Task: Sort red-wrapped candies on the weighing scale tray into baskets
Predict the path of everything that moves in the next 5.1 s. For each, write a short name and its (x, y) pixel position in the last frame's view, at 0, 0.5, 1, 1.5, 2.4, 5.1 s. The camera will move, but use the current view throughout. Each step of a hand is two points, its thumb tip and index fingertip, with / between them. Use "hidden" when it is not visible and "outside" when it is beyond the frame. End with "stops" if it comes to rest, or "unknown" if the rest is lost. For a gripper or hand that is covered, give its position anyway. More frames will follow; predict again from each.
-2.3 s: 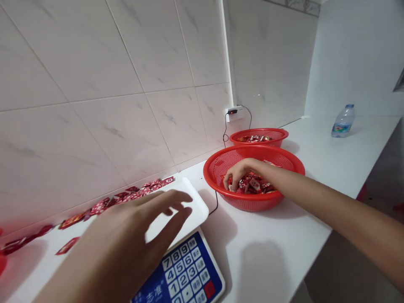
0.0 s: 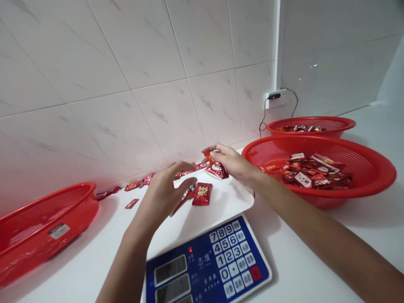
large red and white candy packet: (217, 170) (203, 177) (196, 181) (183, 210) (179, 216) (179, 216)
orange-red candy with gold text: (208, 156) (203, 159) (203, 164) (211, 156) (202, 180) (202, 212)
left hand: (196, 177)/(196, 176) (212, 177)/(198, 173) (195, 184)/(190, 176) (178, 205)/(173, 204) (198, 178)/(197, 179) unknown
right hand: (208, 153)/(203, 152) (204, 158)/(197, 153) (201, 171)/(193, 164) (209, 157)/(202, 150) (190, 179)/(187, 162) (274, 166)/(279, 166)

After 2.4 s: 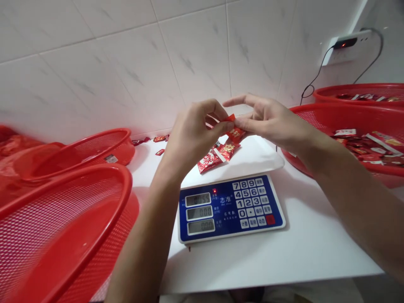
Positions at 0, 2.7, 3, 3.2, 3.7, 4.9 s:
orange-red candy with gold text: (234, 129) (226, 163) stops
tiny red and white candy: hidden hidden hidden (315, 122) (243, 151) (242, 152)
right hand: (225, 123)/(220, 108) (310, 136)/(316, 137) unknown

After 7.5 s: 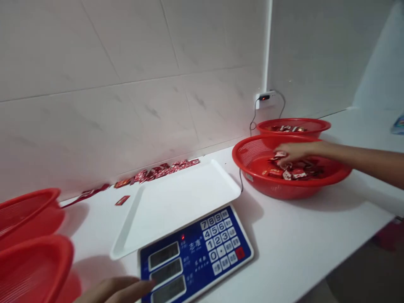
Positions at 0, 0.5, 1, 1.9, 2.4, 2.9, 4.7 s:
red candy with gold pattern: hidden hidden hidden (201, 153) (190, 154) (189, 158) (167, 202)
right hand: (274, 161)/(270, 152) (282, 182)/(267, 167) (248, 151)/(243, 148) (192, 160)/(182, 156) (177, 159)/(177, 149) (183, 151)/(178, 148) (243, 150)/(241, 149)

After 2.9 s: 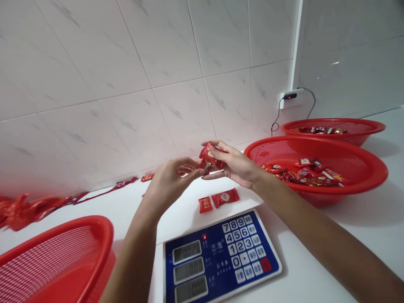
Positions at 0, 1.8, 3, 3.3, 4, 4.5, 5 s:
red candy with gold pattern: (211, 156) (190, 198) stops
red and black candy: hidden hidden (236, 157) (236, 156) (238, 153) (240, 151) (210, 159)
left hand: (208, 168)/(205, 173) (196, 161)/(191, 163) (203, 167)/(204, 158) (200, 161)/(201, 155) (196, 160)/(197, 156) (198, 161)/(199, 156) (214, 163)/(216, 152)
right hand: (208, 148)/(202, 146) (268, 150)/(266, 149) (233, 158)/(219, 144) (239, 178)/(236, 173) (230, 173)/(227, 164) (233, 153)/(220, 149) (214, 160)/(196, 147)

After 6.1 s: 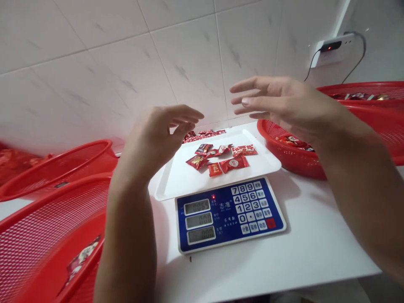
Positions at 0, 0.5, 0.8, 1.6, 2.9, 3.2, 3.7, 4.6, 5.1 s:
small orange-red square candy: (215, 169) (215, 169) (215, 169) (219, 161) hidden hidden (235, 161) stops
red candy with white round emblem: (234, 163) (234, 163) (234, 163) (231, 160) (228, 153) (228, 150) (234, 130) (240, 122) (237, 138)
left hand: (191, 126)/(205, 122) (200, 125)/(211, 122) (205, 126)/(213, 123) (234, 178)/(219, 133) (242, 159)/(235, 144) (238, 155)/(234, 144) (212, 135)/(205, 134) (248, 128)/(237, 137) (201, 169)/(194, 164)
right hand: (238, 105)/(228, 96) (239, 105)/(229, 95) (237, 106)/(226, 96) (246, 163)/(229, 137) (238, 151)/(231, 147) (238, 147)/(232, 144) (242, 125)/(236, 123) (237, 98)/(234, 95) (233, 129)/(224, 119)

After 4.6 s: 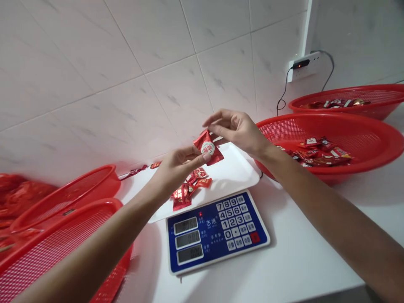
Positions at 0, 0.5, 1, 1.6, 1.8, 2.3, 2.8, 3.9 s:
red candy with white round emblem: (208, 149) (216, 158) (215, 162) (216, 165) (216, 164) (216, 165) (230, 172) (228, 172)
left hand: (216, 153)/(213, 158) (190, 187)/(184, 182) (194, 173)/(192, 160) (195, 171)/(192, 161) (196, 172)/(192, 162) (197, 173)/(193, 163) (197, 170)/(192, 162) (218, 185)/(210, 158)
right hand: (204, 129)/(203, 126) (213, 150)/(205, 142) (214, 154)/(206, 146) (213, 156)/(206, 148) (214, 156)/(206, 148) (213, 156)/(206, 149) (219, 152)/(210, 143) (221, 177)/(218, 170)

